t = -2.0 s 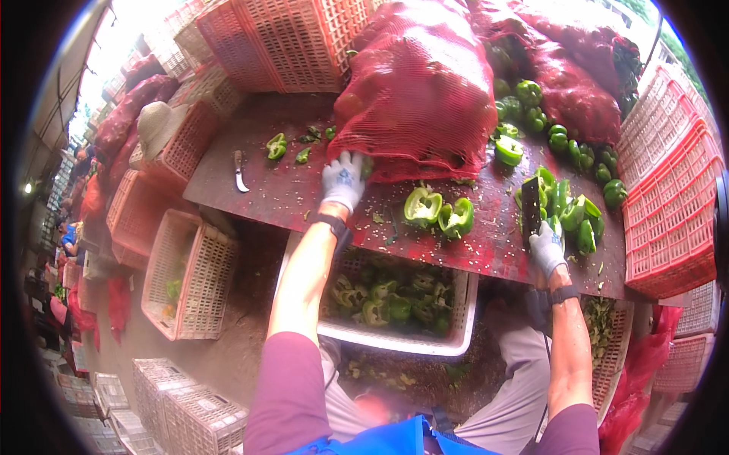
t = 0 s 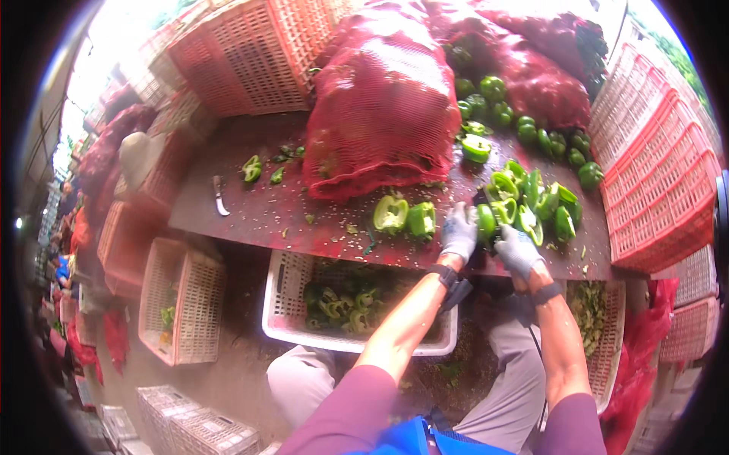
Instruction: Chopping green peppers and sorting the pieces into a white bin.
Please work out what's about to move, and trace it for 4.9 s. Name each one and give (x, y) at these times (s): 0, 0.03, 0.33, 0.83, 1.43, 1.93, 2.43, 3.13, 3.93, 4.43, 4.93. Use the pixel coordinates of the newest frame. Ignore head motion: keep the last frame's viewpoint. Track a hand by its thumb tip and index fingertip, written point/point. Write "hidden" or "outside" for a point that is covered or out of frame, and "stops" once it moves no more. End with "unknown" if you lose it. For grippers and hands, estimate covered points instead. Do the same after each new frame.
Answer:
cleaver with wooden handle: (484, 210) (499, 208) (535, 190) (495, 213) (518, 213) (502, 228) (487, 212) (487, 218) (439, 219) (442, 219) (502, 186)
green bell pepper: (485, 222) (490, 219) (502, 211) (502, 211) (502, 211) hidden hidden hidden hidden hidden hidden
green bell pepper: hidden hidden hidden hidden (462, 186) (484, 212) (477, 213) (466, 211) (466, 211) (466, 211) hidden
green bell pepper: hidden hidden hidden hidden hidden hidden hidden hidden (332, 217) (393, 218) (439, 216)
green pepper half: (391, 213) (391, 213) (391, 213) (391, 213) (391, 213) (391, 213) (391, 213) (391, 213) (391, 213) (420, 218) hidden
left hand: (467, 207)/(461, 209) (469, 202)/(462, 204) (384, 183)/(378, 180) (351, 121)/(335, 113) (461, 190)/(447, 167) (486, 221)/(461, 197) (479, 220)/(457, 192) (394, 109)/(383, 101) (333, 223)/(320, 206) (401, 221)/(383, 207) (445, 216)/(431, 204)
right hand: (498, 242)/(499, 237) (503, 238)/(505, 231) (533, 218)/(538, 210) (491, 253)/(492, 247) (510, 250)/(514, 244) (500, 262)/(504, 259) (491, 232)/(489, 228) (491, 252)/(495, 244) (451, 261)/(453, 250) (445, 251)/(446, 244) (508, 228)/(512, 218)

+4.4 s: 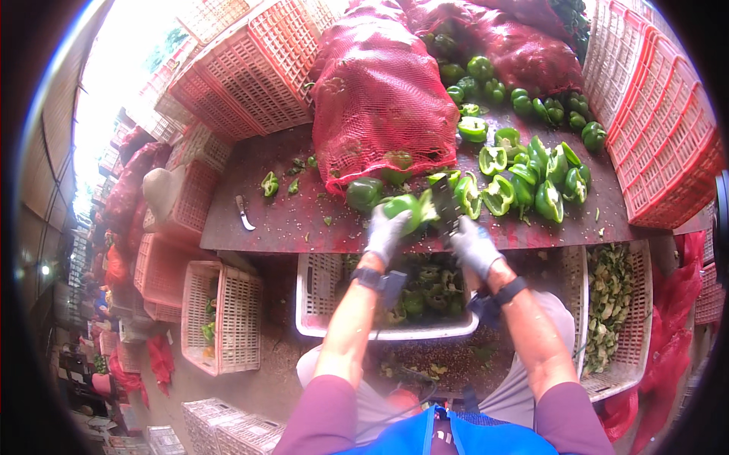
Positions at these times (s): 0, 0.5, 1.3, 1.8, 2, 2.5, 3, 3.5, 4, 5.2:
cleaver with wooden handle: (445, 206) (498, 163) (434, 195) (525, 212) (516, 210) (512, 208) (521, 217) (514, 215) (522, 210) (472, 194)
green bell pepper: (401, 213) (443, 204) (433, 201) hidden hidden hidden hidden hidden hidden hidden
dark green bell pepper: (364, 193) (364, 193) (364, 193) (364, 193) (364, 193) (364, 193) (364, 193) (358, 199) (439, 203) (477, 213)
short green string: hidden (470, 209) (470, 209) (470, 209) (470, 209) (568, 237) (664, 274) hidden hidden hidden
left hand: (408, 214)/(390, 203) (448, 203)/(434, 193) (424, 210)/(413, 198) (460, 205)/(477, 189) (443, 187)/(439, 163) (459, 203)/(455, 201) (628, 277)/(641, 247) (364, 212)/(338, 195) (441, 220)/(418, 187) (472, 234)/(457, 203)
right hand: (452, 236)/(454, 229) (510, 204)/(513, 194) (453, 228)/(456, 224) (520, 249)/(521, 246) (512, 247)/(511, 245) (510, 246)/(509, 243) (514, 248)/(514, 237) (508, 248)/(507, 242) (517, 245)/(515, 238) (489, 232)/(490, 226)

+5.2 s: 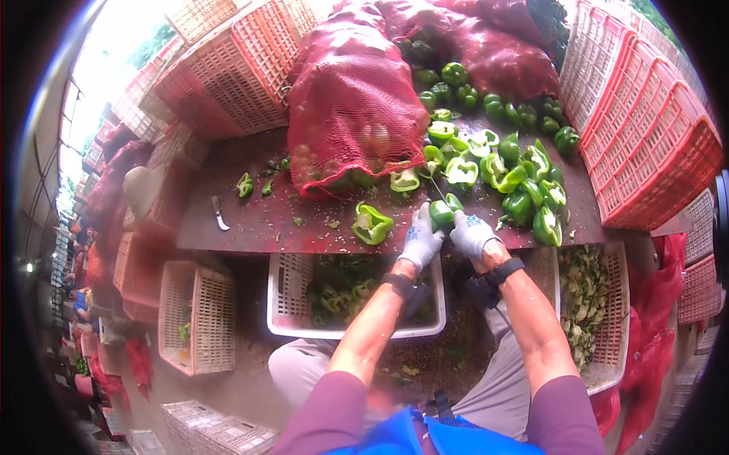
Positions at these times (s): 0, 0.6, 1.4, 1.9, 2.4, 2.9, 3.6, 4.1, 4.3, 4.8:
cleaver with wooden handle: (440, 193) (467, 178) (486, 167) (465, 189) (474, 188) (460, 204) (379, 232) (323, 232) (321, 218) (390, 220)
dark green bell pepper: (444, 213) (414, 215) hidden hidden hidden hidden hidden hidden hidden hidden
green bell pepper: hidden hidden hidden hidden hidden hidden (332, 225) (326, 229) (334, 222) (336, 208)
left hand: (439, 233)/(425, 202) (375, 175)/(359, 166) (453, 182)/(438, 171) (446, 196)/(433, 183) (413, 185)/(405, 171) (389, 168)/(375, 162) (332, 234)/(315, 218) (335, 240)/(322, 230) (342, 239)/(326, 223) (321, 205)/(307, 198)
right hand: (456, 230)/(458, 225) (480, 201)/(484, 195) (491, 206)/(497, 195) (481, 223)/(484, 211) (482, 219)/(486, 214) (469, 242)/(474, 234) (402, 266)/(407, 259) (358, 252)/(360, 245) (348, 235)/(353, 232) (409, 256)/(414, 247)

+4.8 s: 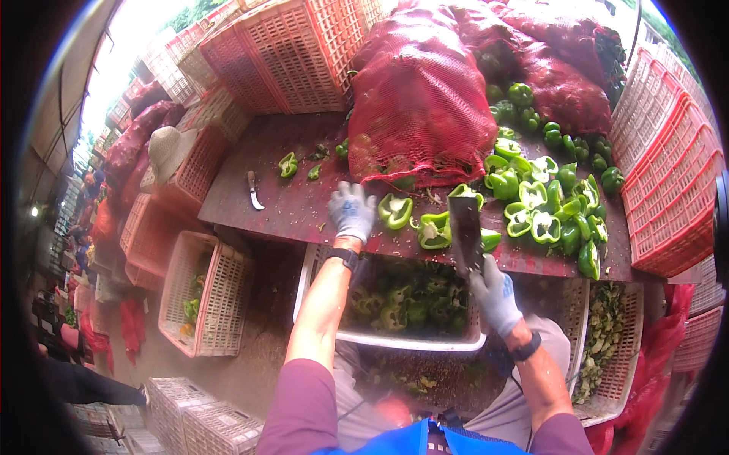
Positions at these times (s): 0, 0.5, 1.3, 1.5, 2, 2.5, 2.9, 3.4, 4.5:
cleaver with wooden handle: (465, 235) (477, 255) (553, 240) (533, 245) (520, 207) (581, 231) (611, 245) (608, 262) (608, 262)
green bell pepper: hidden hidden (508, 221) (500, 220) (491, 218) (477, 193) (477, 192) (445, 228) (364, 296)
left hand: (373, 203)/(359, 193) (411, 187)/(397, 150) (499, 238)/(508, 197) (495, 242)/(493, 201) (486, 235)/(485, 207) (476, 206)/(468, 178) (474, 200)/(461, 171) (452, 254)/(449, 217) (358, 293)/(360, 283)
right hand: (471, 274)/(476, 266) (482, 294)/(484, 282) (542, 273)/(545, 269) (527, 271)/(531, 265) (514, 241)/(515, 235) (594, 253)/(599, 242) (607, 264)/(610, 255) (545, 247)/(543, 229) (381, 283)/(375, 287)

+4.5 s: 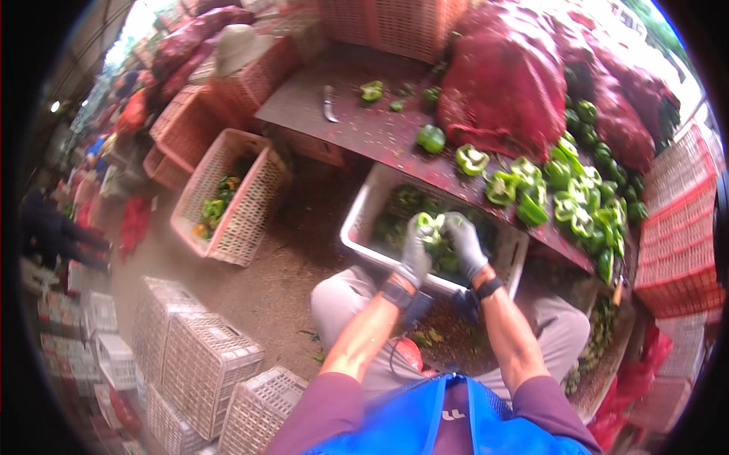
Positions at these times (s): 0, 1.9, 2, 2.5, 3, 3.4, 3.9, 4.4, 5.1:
green bell pepper: (429, 227) (422, 254) hidden hidden hidden hidden hidden hidden hidden
green pepper half: (502, 188) (502, 188) (502, 188) (502, 188) (502, 188) (502, 188) (502, 188) (502, 188) (486, 232)
green pepper half: (531, 210) (531, 210) (531, 210) (520, 215) (488, 235) (481, 238) (465, 249) hidden hidden
left hand: (426, 223)/(427, 215) (419, 233)/(410, 233) (425, 232)/(412, 233) (468, 225)/(474, 233) (490, 244)/(482, 223) (484, 247)/(479, 230) (460, 235)/(467, 233) (456, 221)/(452, 220) (459, 213)/(477, 222)
right hand: (450, 220)/(444, 222) (432, 361)/(431, 351) (449, 328)/(452, 313) (521, 238)/(525, 230) (489, 247)/(501, 228) (485, 247)/(492, 237) (525, 248)/(529, 239) (558, 256)/(566, 239) (482, 253)/(482, 234)

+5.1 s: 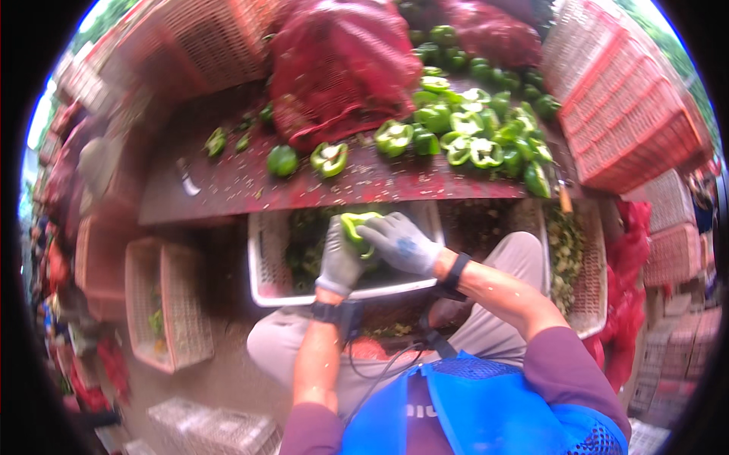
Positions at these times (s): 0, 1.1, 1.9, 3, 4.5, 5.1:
green pepper half: (393, 138) (393, 138) (389, 148) (349, 232) hidden hidden
green pepper half: (425, 142) (425, 142) (425, 142) (425, 142) (351, 239) (349, 250)
left hand: (332, 223)/(358, 218) (344, 231)/(331, 226) (365, 229)/(370, 223) (341, 227)/(352, 211) (348, 224)/(359, 210) (359, 231)/(369, 222)
right hand: (375, 249)/(361, 234) (543, 198)/(543, 180) (396, 140)/(389, 134) (359, 228)/(356, 212) (371, 250)/(369, 239) (370, 263)/(372, 253)

